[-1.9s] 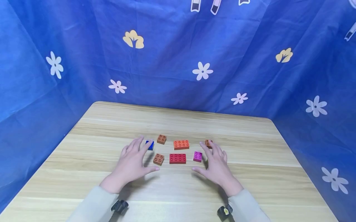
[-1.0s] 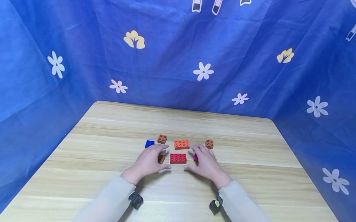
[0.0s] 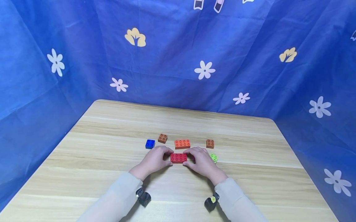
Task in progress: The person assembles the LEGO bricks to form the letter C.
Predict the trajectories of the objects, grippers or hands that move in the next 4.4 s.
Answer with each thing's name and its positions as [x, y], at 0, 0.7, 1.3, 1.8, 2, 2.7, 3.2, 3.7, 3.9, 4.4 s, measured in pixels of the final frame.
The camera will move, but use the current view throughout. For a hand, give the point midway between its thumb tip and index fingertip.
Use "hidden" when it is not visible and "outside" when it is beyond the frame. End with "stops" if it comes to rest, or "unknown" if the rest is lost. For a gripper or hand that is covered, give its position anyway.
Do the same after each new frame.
red 2x4 brick: [179, 158] [179, 161] [181, 176] stops
lime green 2x2 brick: [214, 158] [214, 158] [214, 158] [214, 158] [214, 158] [214, 158] [214, 158] [213, 159] [213, 159] [206, 160]
left hand: [164, 159] [163, 161] [165, 177] stops
right hand: [174, 158] [174, 162] [177, 178] [177, 181] [177, 180] [184, 174] [198, 163] [203, 159] [203, 160] [196, 162]

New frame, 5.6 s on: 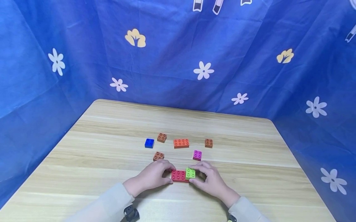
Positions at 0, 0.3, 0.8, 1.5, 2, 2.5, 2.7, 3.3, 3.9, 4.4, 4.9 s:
brown 2x2 brick: [159, 157] [159, 157] [159, 157] [159, 157] [159, 158] [162, 159] [167, 163] [171, 172] stops
left hand: [165, 177] [165, 177] [163, 174] [151, 157] [149, 157] [152, 160] [157, 165] [162, 174] stops
right hand: [180, 175] [180, 176] [180, 177] [180, 177] [180, 177] [180, 177] [180, 177] [180, 177] [180, 177] [176, 175] [180, 159]

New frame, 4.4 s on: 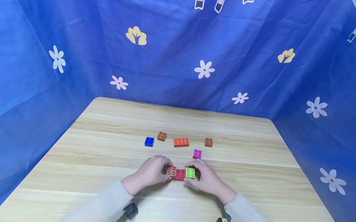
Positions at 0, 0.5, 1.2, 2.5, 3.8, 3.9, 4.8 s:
magenta 2x2 brick: [197, 154] [197, 154] [197, 154] [179, 164] [171, 169] stops
right hand: [176, 174] [180, 158] [187, 155] [170, 166] [162, 171] stops

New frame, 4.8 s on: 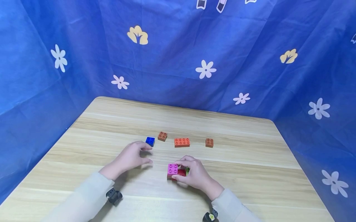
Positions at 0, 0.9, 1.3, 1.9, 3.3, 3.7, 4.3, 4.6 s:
blue 2x2 brick: [150, 141] [150, 141] [150, 141] [156, 149] [174, 166] stops
left hand: [142, 156] [137, 141] [139, 141] [145, 151] [162, 170] stops

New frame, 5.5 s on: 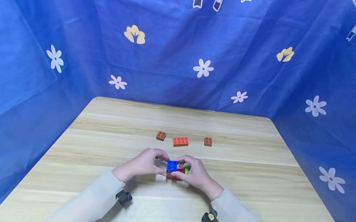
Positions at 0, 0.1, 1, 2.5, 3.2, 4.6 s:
brown 2x2 brick: [161, 136] [161, 136] [161, 136] [169, 151] [173, 162] [173, 163]
left hand: [158, 169] [155, 166] [148, 136] [158, 152] [162, 164] [161, 166]
right hand: [164, 169] [164, 169] [164, 169] [165, 168] [164, 168] [175, 147]

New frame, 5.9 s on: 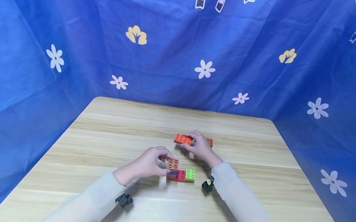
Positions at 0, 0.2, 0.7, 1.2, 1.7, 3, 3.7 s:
orange 2x4 brick: [183, 139] [185, 139] [186, 149] [185, 161] stops
left hand: [161, 167] [161, 167] [161, 167] [161, 167] [162, 167] [166, 166] [169, 164]
right hand: [173, 140] [174, 140] [176, 151] [175, 163] stops

